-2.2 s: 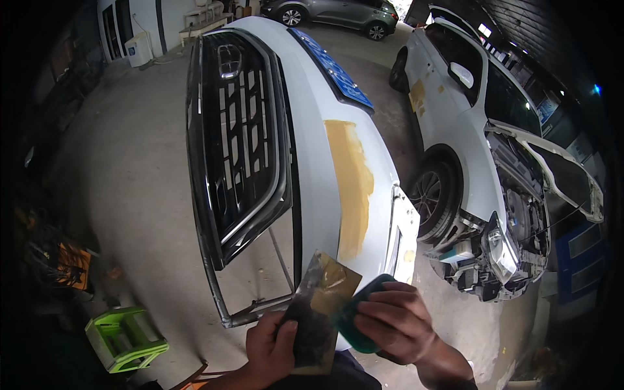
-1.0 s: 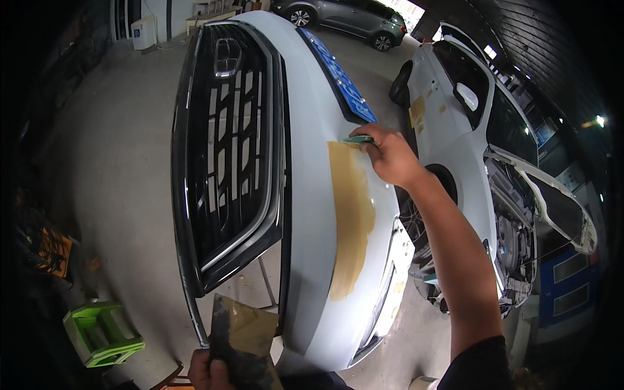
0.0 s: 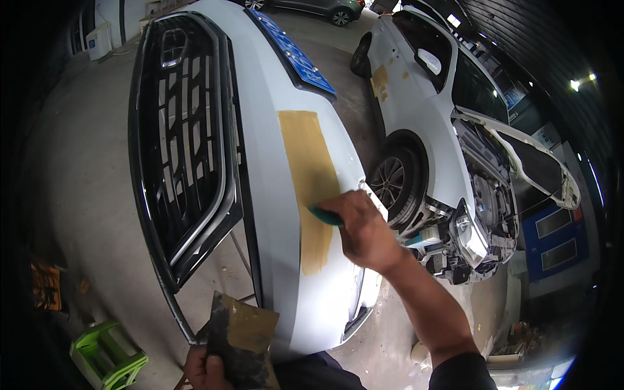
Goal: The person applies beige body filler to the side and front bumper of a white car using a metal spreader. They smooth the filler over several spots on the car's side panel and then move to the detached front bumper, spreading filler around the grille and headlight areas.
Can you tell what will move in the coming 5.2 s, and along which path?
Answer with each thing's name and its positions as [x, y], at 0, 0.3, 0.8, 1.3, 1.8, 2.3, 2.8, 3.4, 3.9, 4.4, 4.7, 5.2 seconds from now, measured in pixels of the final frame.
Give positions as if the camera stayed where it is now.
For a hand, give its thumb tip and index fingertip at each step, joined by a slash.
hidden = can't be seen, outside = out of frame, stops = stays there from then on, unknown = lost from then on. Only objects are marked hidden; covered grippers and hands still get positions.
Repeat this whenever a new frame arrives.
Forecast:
metal filler palette: [242, 341] [244, 344] [261, 351] [305, 358] [302, 353] [218, 332] [196, 339] [204, 337] [208, 346] [205, 340] [191, 337] [197, 348]
green plastic spreader: [328, 215] [321, 257] [311, 276] [393, 319] [375, 369] outside [290, 98] [300, 179] [301, 267] outside [340, 199] [294, 178]
left hand: [208, 354]/[213, 352] [211, 356]/[215, 355] [228, 359]/[232, 350] [268, 358]/[275, 356] [265, 354]/[280, 338] [192, 333]/[210, 337] [174, 337]/[188, 342] [180, 333]/[192, 335] [183, 341]/[197, 342] [178, 334]/[196, 337] [171, 335]/[187, 343] [177, 345]/[190, 352]
right hand: [346, 226]/[325, 207] [337, 263]/[321, 245] [325, 285]/[313, 270] [410, 334]/[413, 300] [412, 366]/[384, 350] outside/[293, 389] [296, 100]/[280, 95] [319, 190]/[299, 180] [316, 277]/[300, 263] outside [338, 211]/[328, 196] [317, 184]/[293, 180]

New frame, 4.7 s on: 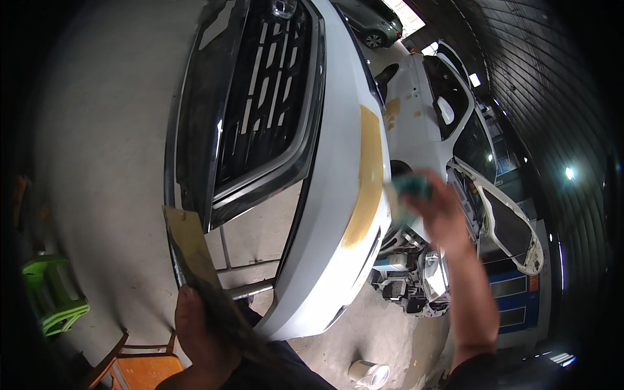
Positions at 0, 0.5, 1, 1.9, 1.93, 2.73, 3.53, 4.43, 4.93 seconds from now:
metal filler palette: [210, 291] [206, 306] [259, 325] outside outside [402, 380] [413, 288] [362, 332] [356, 336]
green plastic spreader: [408, 190] [362, 164] [403, 353] outside outside [431, 378] [433, 266] [391, 240] [362, 258]
left hand: [182, 285]/[201, 297] [180, 298]/[196, 310] [227, 318]/[250, 321] outside outside outside/[391, 388] [407, 291]/[400, 291] [357, 347]/[358, 340] [350, 349]/[353, 342]
right hand: [402, 199]/[397, 186] [380, 175]/[359, 165] [390, 353]/[397, 342] outside outside [420, 389]/[429, 384] [432, 268]/[434, 260] [394, 241]/[388, 241] [370, 252]/[361, 258]

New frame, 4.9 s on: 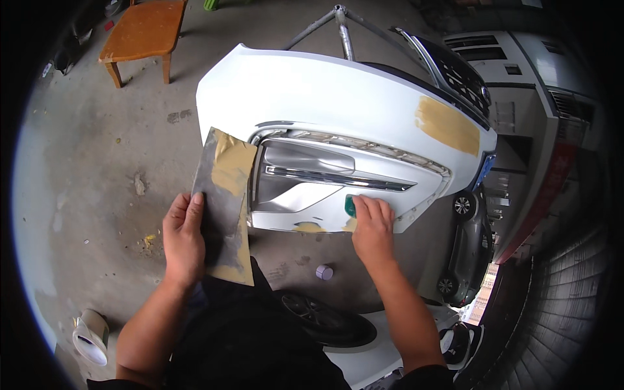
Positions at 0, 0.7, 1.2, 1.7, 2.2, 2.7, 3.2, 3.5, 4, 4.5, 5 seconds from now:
metal filler palette: [225, 207] [226, 211] [219, 213] [212, 223] [298, 280] [323, 283] [256, 236] [258, 240] [257, 243] [246, 241] [264, 251]
green plastic spreader: [352, 206] [363, 216] [345, 217] [337, 232] [399, 286] [360, 291] [367, 206] [351, 215] [374, 223] [342, 215] [352, 242]
left hand: [198, 193]/[209, 203] [197, 198]/[207, 209] [190, 200]/[200, 211] [184, 212]/[191, 228] [269, 277]/[267, 276] [297, 295]/[293, 290] [228, 236]/[229, 241] [232, 237]/[234, 241] [230, 239]/[230, 246] [217, 239]/[219, 245] [234, 250]/[233, 251]
right hand: [360, 217]/[355, 199] [369, 229]/[362, 210] [354, 225]/[350, 208] [347, 245]/[340, 232] [396, 294]/[399, 280] [359, 299]/[357, 289] [377, 220]/[375, 201] [359, 227]/[358, 208] [378, 237]/[372, 220] [352, 226]/[348, 208] [358, 251]/[354, 237]

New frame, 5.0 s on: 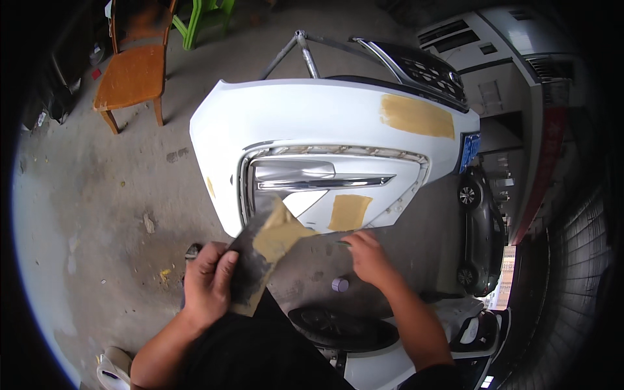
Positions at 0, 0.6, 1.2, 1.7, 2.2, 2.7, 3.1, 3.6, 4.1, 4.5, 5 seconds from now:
metal filler palette: [261, 253] [300, 274] [272, 257] [276, 256] [293, 292] [269, 273] [272, 277] [265, 237] [241, 191] [238, 178] [213, 164]
green plastic spreader: [347, 242] [368, 251] [356, 203] [349, 237] [380, 277] [342, 297] [341, 281] [324, 275] [310, 272] [312, 249] [314, 238]
left hand: [235, 254]/[236, 257] [267, 267]/[274, 269] [245, 251]/[253, 257] [249, 249]/[257, 256] [268, 281]/[269, 283] [243, 265]/[243, 269] [244, 271]/[245, 272] [243, 223]/[243, 232] [233, 165]/[231, 173] [234, 151]/[231, 160] [211, 139]/[208, 148]
right hand: [354, 249]/[347, 236] [366, 257]/[363, 239] [364, 214]/[358, 197] [358, 244]/[351, 229] [383, 288]/[388, 267] [344, 300]/[347, 288] [332, 293]/[328, 282] [329, 273]/[325, 261] [318, 273]/[320, 265] [308, 262]/[321, 244] [309, 252]/[325, 234]

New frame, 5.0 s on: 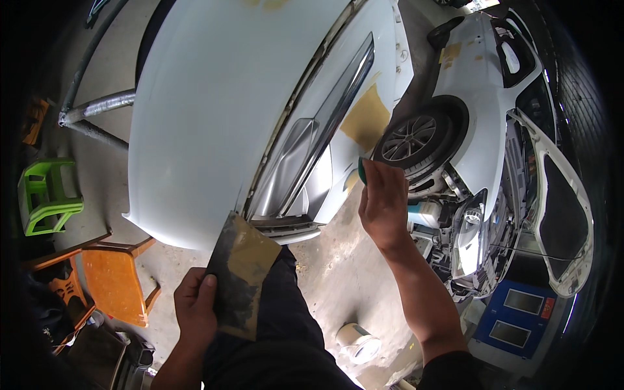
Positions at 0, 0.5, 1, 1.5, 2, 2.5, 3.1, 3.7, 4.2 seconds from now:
metal filler palette: [241, 275] [231, 277] [233, 278] [230, 279] [229, 281] [230, 278] [261, 284] [288, 283] [320, 280]
green plastic spreader: [363, 172] [336, 209] [364, 170] [338, 196] [373, 185] [350, 196] [392, 202] [370, 170] [394, 249]
left hand: [210, 276]/[219, 279] [201, 280]/[209, 283] [203, 280]/[211, 285] [200, 282]/[207, 286] [202, 285]/[209, 289] [199, 282]/[207, 286] [228, 285]/[233, 288] [261, 287]/[265, 284] [293, 282]/[293, 279]
right hand: [372, 185]/[367, 160] [348, 218]/[340, 196] [370, 184]/[364, 160] [346, 207]/[341, 182] [377, 194]/[369, 172] [353, 207]/[343, 183] [387, 203]/[388, 188] [369, 186]/[360, 171] [387, 254]/[387, 237]

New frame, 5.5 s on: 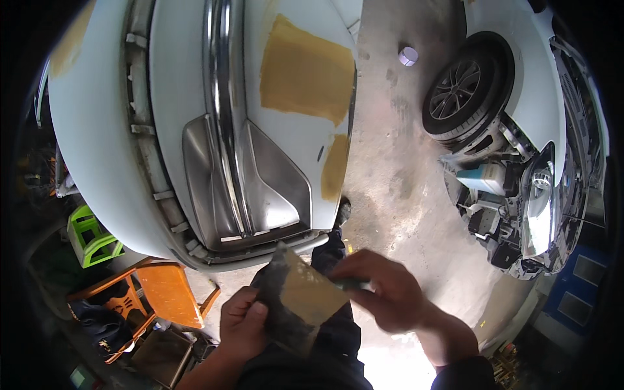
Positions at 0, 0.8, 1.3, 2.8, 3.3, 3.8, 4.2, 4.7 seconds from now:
metal filler palette: [295, 298] [253, 307] [260, 307] [312, 285] [324, 282] [312, 272] [323, 262] [328, 264]
green plastic spreader: [351, 285] [345, 223] [365, 200] [406, 219] [397, 229] [389, 89] [400, 123] [396, 155]
left hand: [258, 304]/[269, 296] [220, 311]/[232, 306] [226, 310]/[237, 307] [273, 303]/[279, 295] [270, 294]/[281, 294] [271, 288]/[281, 284] [282, 277]/[292, 278] [285, 281]/[295, 281]
right hand: [355, 281]/[343, 262] [353, 229]/[336, 209] [367, 206]/[343, 196] [388, 279]/[370, 281] [394, 242]/[384, 225] [389, 108]/[362, 87] [401, 148]/[373, 116] [399, 178]/[379, 150]

